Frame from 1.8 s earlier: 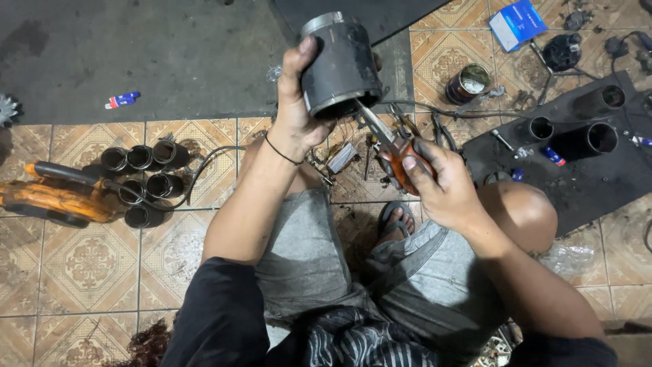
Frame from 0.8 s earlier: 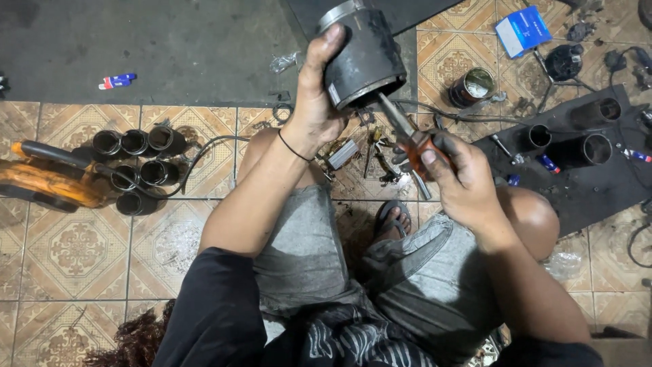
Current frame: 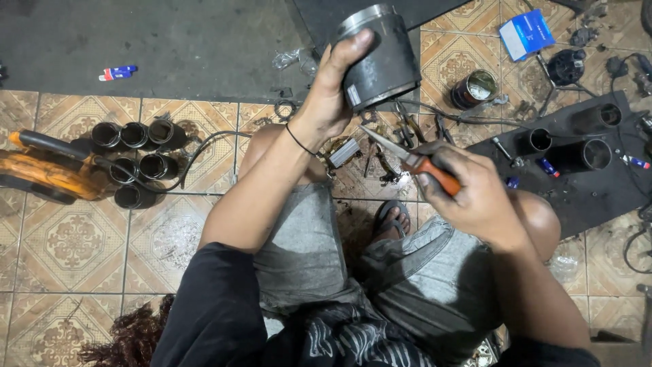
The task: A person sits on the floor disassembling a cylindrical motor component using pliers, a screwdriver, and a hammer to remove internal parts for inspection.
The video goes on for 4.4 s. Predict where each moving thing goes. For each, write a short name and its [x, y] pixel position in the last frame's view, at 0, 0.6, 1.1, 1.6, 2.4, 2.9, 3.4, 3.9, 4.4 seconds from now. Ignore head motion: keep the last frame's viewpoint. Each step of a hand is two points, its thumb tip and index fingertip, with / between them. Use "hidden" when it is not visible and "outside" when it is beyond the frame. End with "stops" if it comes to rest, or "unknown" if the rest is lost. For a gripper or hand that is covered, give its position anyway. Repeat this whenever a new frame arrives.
dark cylindrical motor housing: [377, 58] [399, 91] [406, 144] [409, 111] [382, 82] [397, 108] [406, 120] [377, 90] [386, 87]
orange-handled needle-nose pliers: [416, 161] [414, 160] [486, 160] [469, 149] [463, 168] [468, 161] [427, 145] [509, 200] [450, 158]
left hand: [367, 49]/[388, 29] [400, 114]/[367, 28] [423, 177]/[390, 106] [428, 115]/[406, 86] [403, 97]/[376, 43] [410, 135]/[394, 89] [415, 137]/[406, 99] [392, 123]/[371, 64] [395, 125]/[388, 52]
right hand: [422, 178]/[419, 164] [422, 146]/[415, 151] [499, 181]/[480, 166] [479, 194]/[505, 165] [467, 221]/[496, 174] [474, 202]/[495, 175] [427, 179]/[458, 138] [524, 251]/[548, 219] [454, 184]/[463, 167]

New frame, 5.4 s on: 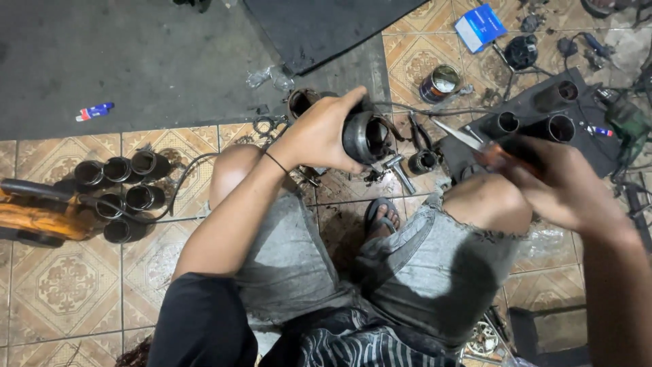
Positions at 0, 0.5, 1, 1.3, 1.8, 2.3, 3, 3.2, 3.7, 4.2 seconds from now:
dark cylindrical motor housing: [364, 135] [366, 141] [358, 144] [359, 133] [361, 148] [353, 154] [355, 162] [351, 163] [351, 149] [363, 154]
orange-handled needle-nose pliers: [487, 152] [430, 144] [554, 105] [458, 154] [457, 125] [489, 158] [434, 135] [446, 147] [446, 157] [425, 150]
left hand: [360, 169]/[368, 104] [364, 169]/[363, 93] [362, 168]/[368, 121] [366, 155]/[358, 94] [369, 174]/[375, 116] [347, 158]/[376, 116] [355, 167]/[378, 128] [358, 168]/[384, 123] [354, 160]/[367, 98] [366, 167]/[378, 110]
right hand: [503, 165]/[496, 159] [434, 168]/[438, 145] [541, 110]/[531, 113] [461, 157]/[457, 155] [466, 135]/[460, 144] [494, 171]/[493, 157] [428, 151]/[437, 145] [439, 162]/[449, 155] [443, 171]/[449, 168] [422, 163]/[431, 152]

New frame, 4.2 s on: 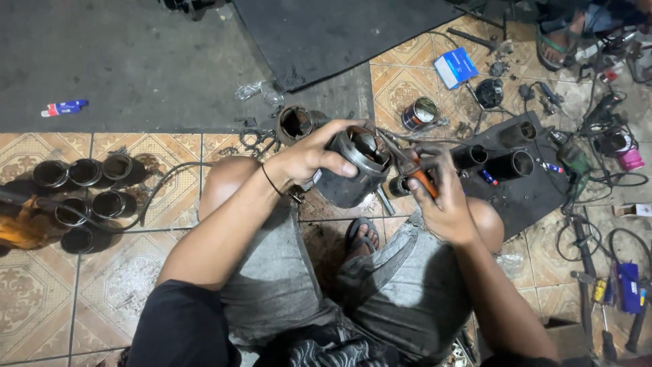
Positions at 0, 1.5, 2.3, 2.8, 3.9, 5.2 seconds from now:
dark cylindrical motor housing: [352, 166] [376, 171] [372, 158] [352, 146] [372, 165] [315, 73]
orange-handled needle-nose pliers: [411, 166] [429, 192] [426, 183] [451, 179] hidden [345, 178]
left hand: [357, 179]/[368, 126] [388, 207]/[394, 143] [386, 193]/[384, 133] [367, 178]/[352, 111] [391, 216]/[381, 123] [284, 46]/[310, 44]
right hand: [407, 178]/[415, 168] [420, 196]/[432, 196] [447, 174]/[452, 173] [455, 204]/[459, 188] [379, 203]/[373, 194] [343, 195]/[348, 208]

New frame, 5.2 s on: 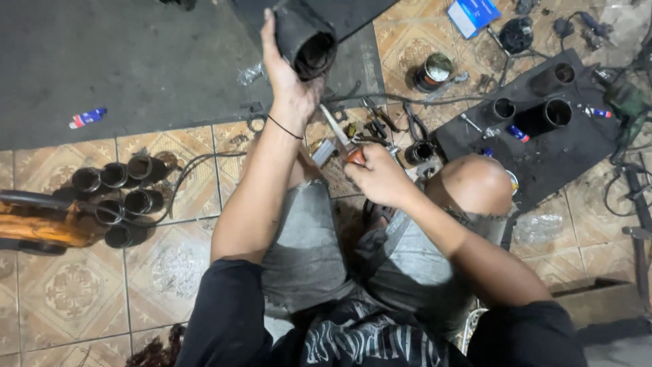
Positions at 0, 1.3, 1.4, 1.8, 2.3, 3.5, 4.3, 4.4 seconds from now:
dark cylindrical motor housing: [305, 41] [332, 53] [330, 52] [330, 53] [333, 58] [349, 90] [351, 92] [346, 95]
orange-handled needle-nose pliers: [350, 150] [380, 139] [388, 139] [381, 133] [382, 109] [416, 109] [386, 115] [400, 132]
left hand: [267, 16]/[296, 9] [298, 47]/[320, 34] [295, 48]/[312, 35] [301, 50]/[314, 40] [305, 49]/[332, 43] [375, 105]/[345, 60] [377, 101]/[340, 74] [378, 110]/[339, 77]
right hand: [350, 168]/[357, 181] [388, 155]/[397, 120] [393, 154]/[404, 119] [389, 151]/[400, 111] [389, 127]/[396, 136] [436, 125]/[450, 106] [412, 143]/[420, 156] [419, 151]/[433, 171]

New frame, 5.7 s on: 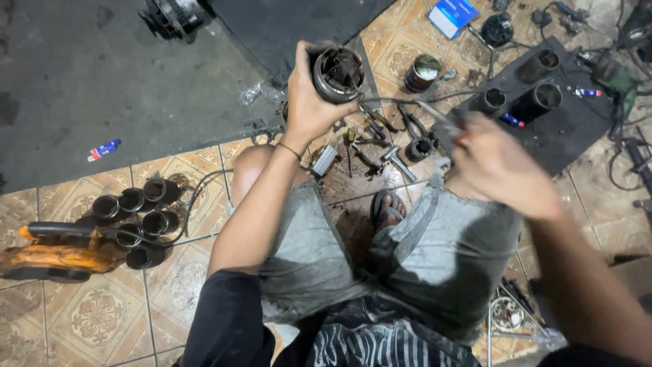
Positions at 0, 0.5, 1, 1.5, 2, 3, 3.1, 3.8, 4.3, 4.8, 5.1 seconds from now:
dark cylindrical motor housing: [336, 73] [338, 80] [339, 95] [346, 105] [346, 156] [338, 147] [341, 147] [327, 123] [347, 147] [346, 149] [336, 144]
orange-handled needle-nose pliers: [453, 129] [402, 108] [397, 104] [392, 102] [425, 143] [410, 148] [411, 149] [442, 134] hidden hidden hidden
thin bent copper wire strip: hidden hidden hidden hidden hidden hidden hidden [288, 79] [275, 91] [273, 74] [277, 67]
left hand: [358, 103]/[324, 51] [354, 113]/[332, 59] [351, 128]/[331, 61] [362, 137]/[347, 76] [344, 181]/[350, 137] [344, 182]/[350, 130] [345, 184]/[354, 129] [345, 157]/[328, 92] [361, 186]/[337, 106] [365, 192]/[341, 114] [350, 190]/[338, 109]
right hand: [461, 158]/[461, 157] [420, 125]/[422, 128] unknown

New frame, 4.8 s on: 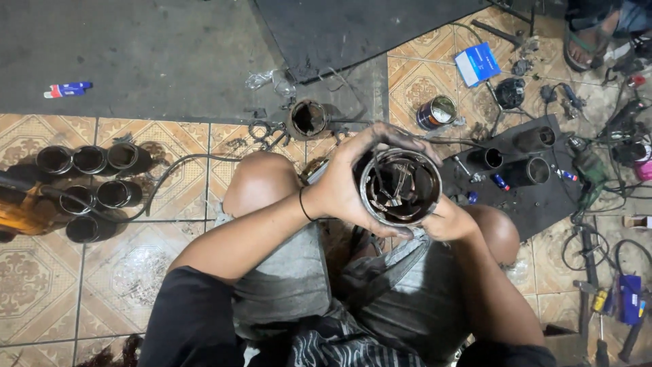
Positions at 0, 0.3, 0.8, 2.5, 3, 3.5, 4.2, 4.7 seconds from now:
dark cylindrical motor housing: [397, 183] [387, 175] [334, 81] [382, 157] [387, 158] [373, 148] [367, 145] [367, 146]
orange-handled needle-nose pliers: hidden hidden [361, 189] [432, 178] [420, 174] [601, 120] [402, 165] [401, 173]
thin bent copper wire strip: [344, 84] [351, 77] [321, 142] [429, 127] [431, 124] [415, 127] [410, 95] [410, 95]
left hand: [402, 232]/[405, 148] [388, 225]/[400, 141] [305, 63]/[325, 57] [388, 184]/[389, 126] [392, 180]/[392, 128] [376, 181]/[381, 125] [373, 172]/[368, 119] [371, 178]/[364, 122]
right hand: [410, 213]/[399, 191] [400, 219]/[384, 196] [361, 209]/[365, 219] [455, 198]/[460, 163] [438, 187]/[450, 157] [592, 146]/[593, 139] [404, 189]/[408, 156] [401, 189]/[401, 172]

